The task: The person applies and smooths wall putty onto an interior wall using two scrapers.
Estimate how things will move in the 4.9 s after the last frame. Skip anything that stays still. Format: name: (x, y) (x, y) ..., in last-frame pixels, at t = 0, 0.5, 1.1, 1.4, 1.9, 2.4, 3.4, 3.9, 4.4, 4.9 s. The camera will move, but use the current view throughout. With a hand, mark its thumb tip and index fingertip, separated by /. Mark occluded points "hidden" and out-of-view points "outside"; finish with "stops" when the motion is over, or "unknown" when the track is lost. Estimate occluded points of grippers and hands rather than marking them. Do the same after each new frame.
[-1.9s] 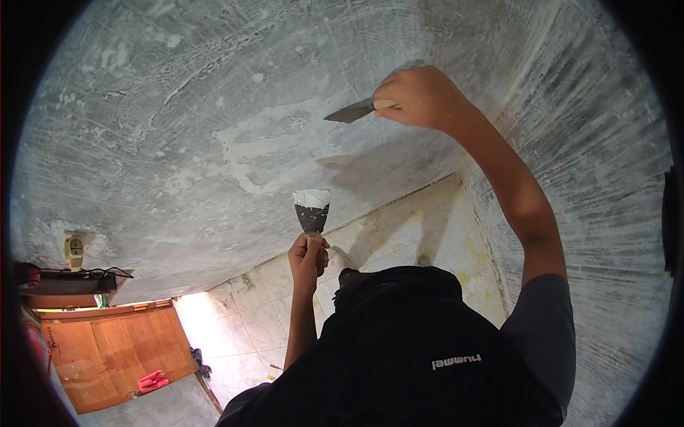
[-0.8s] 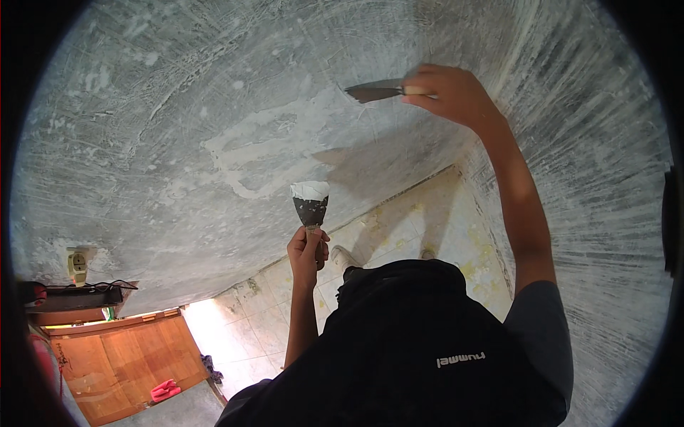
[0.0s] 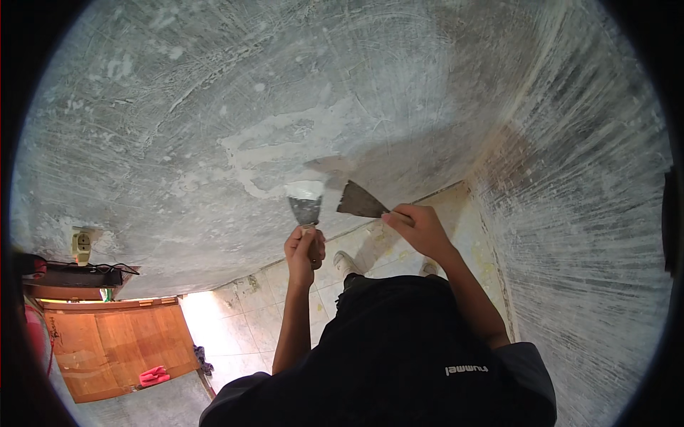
scraper loaded with white putty: (306, 215) (305, 223) (294, 233) (296, 231) (301, 230) (319, 221) (324, 217) (314, 219) (305, 229) (297, 237)
dark-bladed scraper with wooden handle: (372, 207) (368, 142) (367, 145) (372, 147) (372, 147) (387, 180) (368, 149) (353, 119) (354, 116) (347, 113)
left hand: (312, 229)/(319, 234) (309, 236)/(315, 241) (300, 247)/(305, 251) (302, 246)/(307, 250) (307, 245)/(312, 249) (322, 235)/(326, 243) (327, 232)/(332, 239) (319, 233)/(325, 240) (310, 243)/(317, 250) (303, 251)/(310, 255)
right hand: (387, 215)/(394, 221) (377, 156)/(385, 158) (371, 155)/(382, 163) (375, 157)/(385, 167) (376, 157)/(386, 169) (397, 192)/(409, 204) (376, 167)/(389, 177) (357, 138)/(360, 152) (354, 135)/(354, 151) (346, 134)/(342, 149)

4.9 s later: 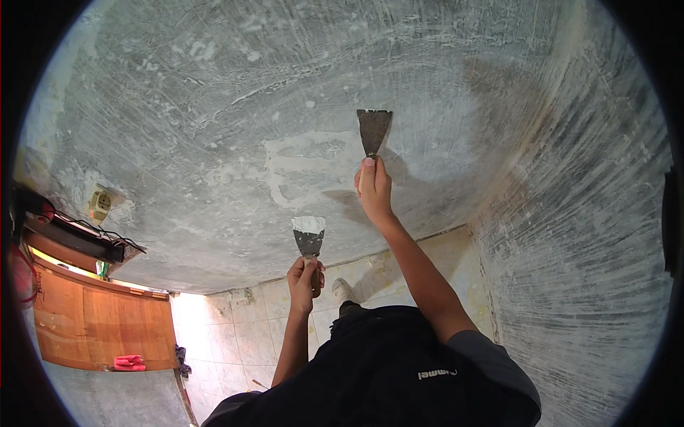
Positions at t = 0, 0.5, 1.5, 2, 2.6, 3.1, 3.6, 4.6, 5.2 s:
scraper loaded with white putty: (309, 247) (321, 242) (347, 232) (317, 230) (309, 239) (310, 237) (310, 236) (330, 231) (304, 216)
dark-bladed scraper with wooden handle: (372, 142) (369, 148) (376, 229) (380, 206) (347, 139) (343, 138) (352, 138) (362, 216) (371, 164)
right hand: (369, 160)/(363, 173) (368, 163)/(365, 176) (386, 245)/(391, 258) (391, 224)/(402, 231) (359, 153)/(373, 161) (357, 154)/(370, 160) (365, 151)/(376, 152) (378, 229)/(396, 235) (378, 182)/(389, 176)

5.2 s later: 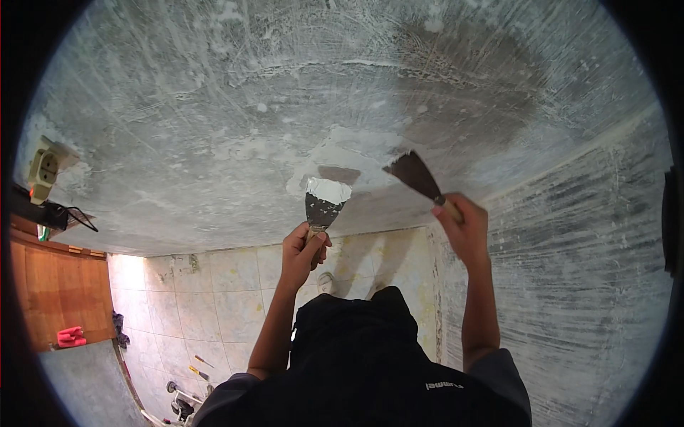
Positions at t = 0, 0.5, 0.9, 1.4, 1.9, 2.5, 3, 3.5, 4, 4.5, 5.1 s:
scraper loaded with white putty: (322, 215) (316, 221) (298, 222) (286, 228) (300, 225) (328, 228) (336, 226) (331, 227) stops
dark-bladed scraper with wooden handle: (426, 185) (421, 158) (412, 159) (433, 180) (444, 207) (393, 215) (410, 214) (397, 217) (395, 217) (391, 219) (382, 218)
left hand: (321, 231)/(324, 239) (313, 241)/(316, 247) (299, 241)/(302, 249) (290, 244)/(294, 249) (302, 242)/(305, 247) (326, 245)/(327, 248) (329, 244)/(328, 255) (324, 245)/(323, 256) stops
right hand: (432, 207)/(440, 202) (424, 175)/(426, 177) (418, 175)/(419, 180) (434, 189)/(444, 190) (454, 203)/(469, 193) (412, 222)/(407, 247) (421, 211)/(438, 246) (409, 212)/(429, 244) (408, 215)/(428, 247) (403, 217)/(427, 246) (396, 218)/(417, 248)

